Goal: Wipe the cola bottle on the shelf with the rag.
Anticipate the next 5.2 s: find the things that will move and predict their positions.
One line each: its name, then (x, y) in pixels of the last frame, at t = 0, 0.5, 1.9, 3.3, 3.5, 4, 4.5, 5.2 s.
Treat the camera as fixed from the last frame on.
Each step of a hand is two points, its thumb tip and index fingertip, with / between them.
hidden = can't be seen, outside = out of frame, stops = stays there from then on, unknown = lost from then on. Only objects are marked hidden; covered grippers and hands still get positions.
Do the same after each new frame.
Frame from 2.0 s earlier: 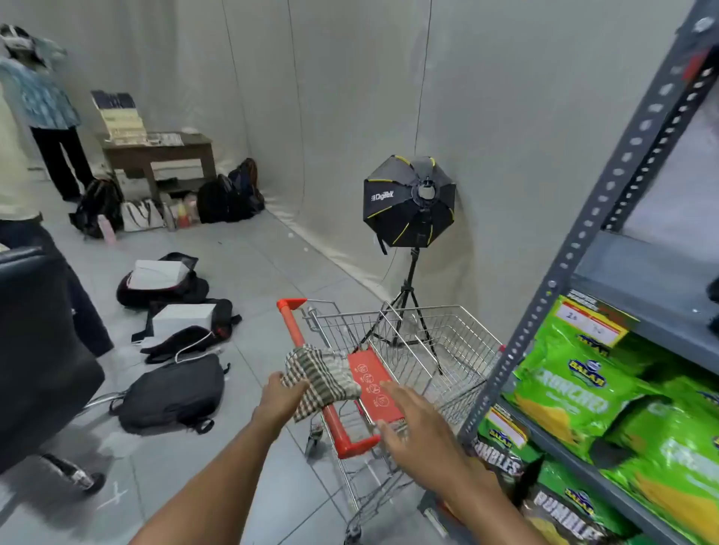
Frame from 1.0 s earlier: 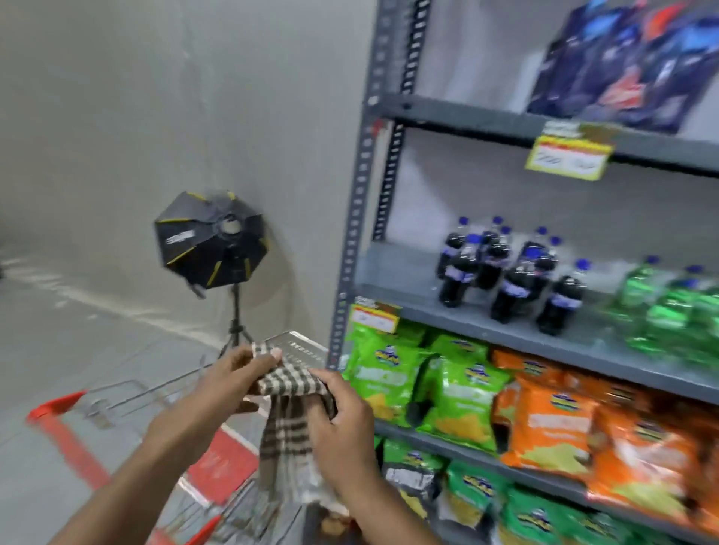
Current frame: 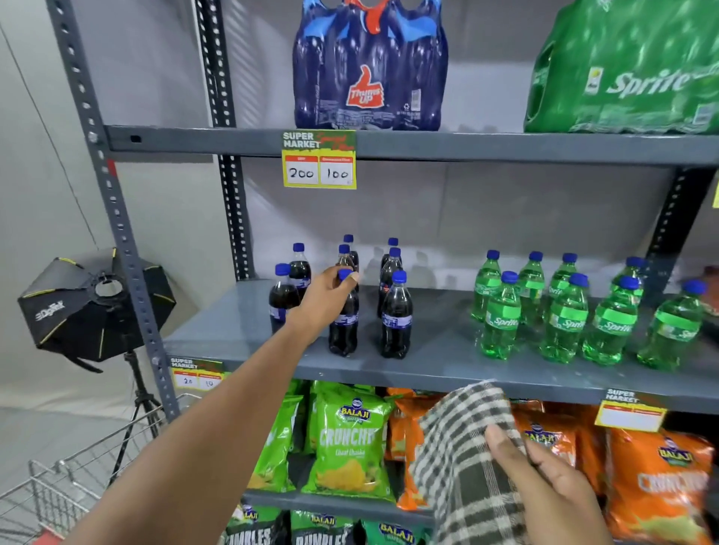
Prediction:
checkered rag: (470, 466) (478, 411) (355, 352) (406, 352) (416, 354) (382, 356) (351, 404) (381, 446)
small cola bottle with blue cap: (344, 317) (349, 307) (322, 313) (359, 340) (364, 343) (371, 354) (329, 310) (338, 309)
left hand: (357, 273)/(355, 273) (350, 258)/(357, 264) (315, 253)/(345, 263) (374, 277)/(394, 286) (379, 283)/(399, 287) (380, 278)/(403, 290) (339, 261)/(354, 262) (347, 272)/(358, 274)
right hand: (480, 430)/(482, 439) (498, 359)/(510, 364) (327, 387)/(306, 354) (362, 354)/(344, 325) (366, 384)/(342, 368) (383, 345)/(374, 317) (356, 410)/(344, 393) (428, 494)/(406, 450)

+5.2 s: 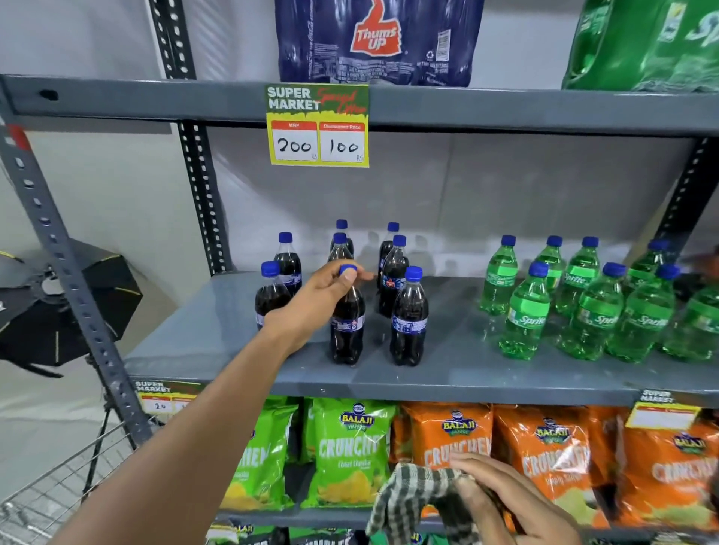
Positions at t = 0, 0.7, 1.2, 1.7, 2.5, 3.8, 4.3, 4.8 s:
checkered rag: (418, 500) (456, 407) (509, 388) (540, 271) (453, 263) (444, 307) (448, 310) (457, 321)
small cola bottle with blue cap: (409, 319) (409, 319) (417, 321) (444, 298) (432, 288) (443, 299) (449, 310) (450, 307)
left hand: (352, 270)/(364, 270) (423, 278)/(418, 245) (424, 286)/(411, 269) (430, 240)/(444, 241) (427, 248)/(449, 239) (429, 243)/(444, 247) (440, 258)/(455, 260) (440, 258)/(452, 254)
right hand: outside/(448, 501) (494, 361)/(487, 344) (554, 344)/(545, 333) (486, 298)/(487, 279) (422, 298)/(410, 286) (447, 337)/(428, 327) (451, 344)/(437, 332) (461, 345)/(449, 329)

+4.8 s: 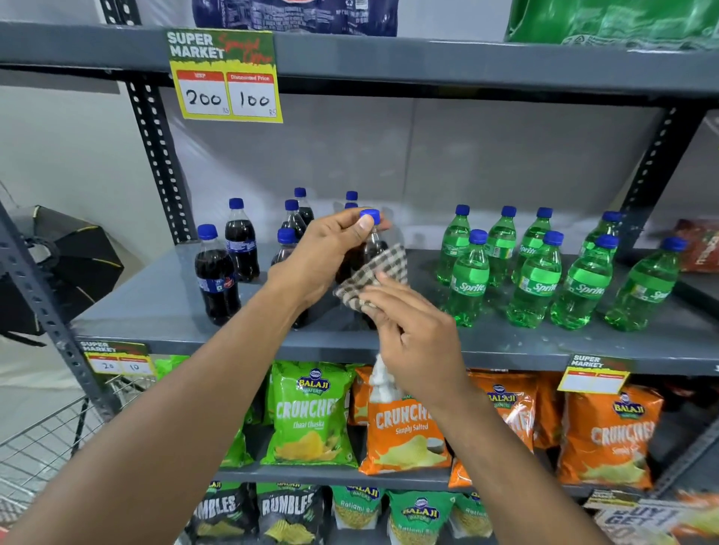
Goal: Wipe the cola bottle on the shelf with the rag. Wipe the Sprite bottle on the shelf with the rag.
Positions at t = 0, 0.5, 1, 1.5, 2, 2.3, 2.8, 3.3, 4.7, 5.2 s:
checkered rag: (376, 283) (468, 389) (480, 404) (472, 410) (548, 401) (566, 401) (600, 375) (561, 266) (502, 338) (507, 328)
small green Sprite bottle: (469, 280) (469, 280) (469, 280) (469, 280) (468, 281) (471, 282) (486, 282) (524, 295) (502, 284) (508, 289)
left hand: (368, 221)/(382, 219) (370, 240)/(376, 235) (360, 235)/(373, 234) (399, 236)/(397, 204) (495, 242)/(489, 241) (491, 239)/(490, 240) (487, 227)/(503, 234) (549, 212)/(562, 241) (513, 205)/(532, 230) (517, 209)/(540, 234)
right hand: (378, 307)/(368, 291) (488, 354)/(491, 332) (511, 369)/(514, 347) (509, 378)/(510, 358) (587, 366)/(590, 343) (600, 368)/(602, 343) (641, 344)/(635, 325) (527, 307)/(514, 282) (496, 372)/(477, 351) (497, 366)/(479, 339)

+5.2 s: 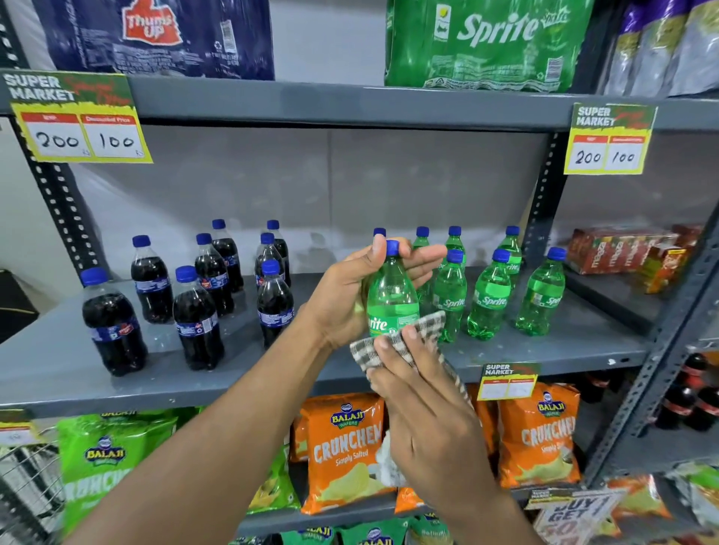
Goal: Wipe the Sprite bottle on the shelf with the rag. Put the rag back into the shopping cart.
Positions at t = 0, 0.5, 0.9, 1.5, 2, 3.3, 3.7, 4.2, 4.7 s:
checkered rag: (399, 351) (405, 346) (408, 331) (407, 340) (424, 417) (434, 410) (397, 406) outside outside
small green Sprite bottle: (392, 314) (398, 317) (405, 323) (404, 327) (392, 298) (389, 305) (392, 303) hidden hidden
left hand: (392, 237)/(415, 259) (397, 241)/(419, 262) (408, 242)/(430, 264) (408, 246)/(430, 269) (392, 239)/(408, 250) (403, 271)/(393, 244) (387, 360)/(386, 328) outside/(29, 544) outside
right hand: (392, 391)/(373, 365) (397, 384)/(377, 357) (407, 336)/(394, 314) (402, 356)/(392, 337) (417, 383)/(406, 359) (443, 371)/(429, 355) (397, 346)/(384, 335) outside outside

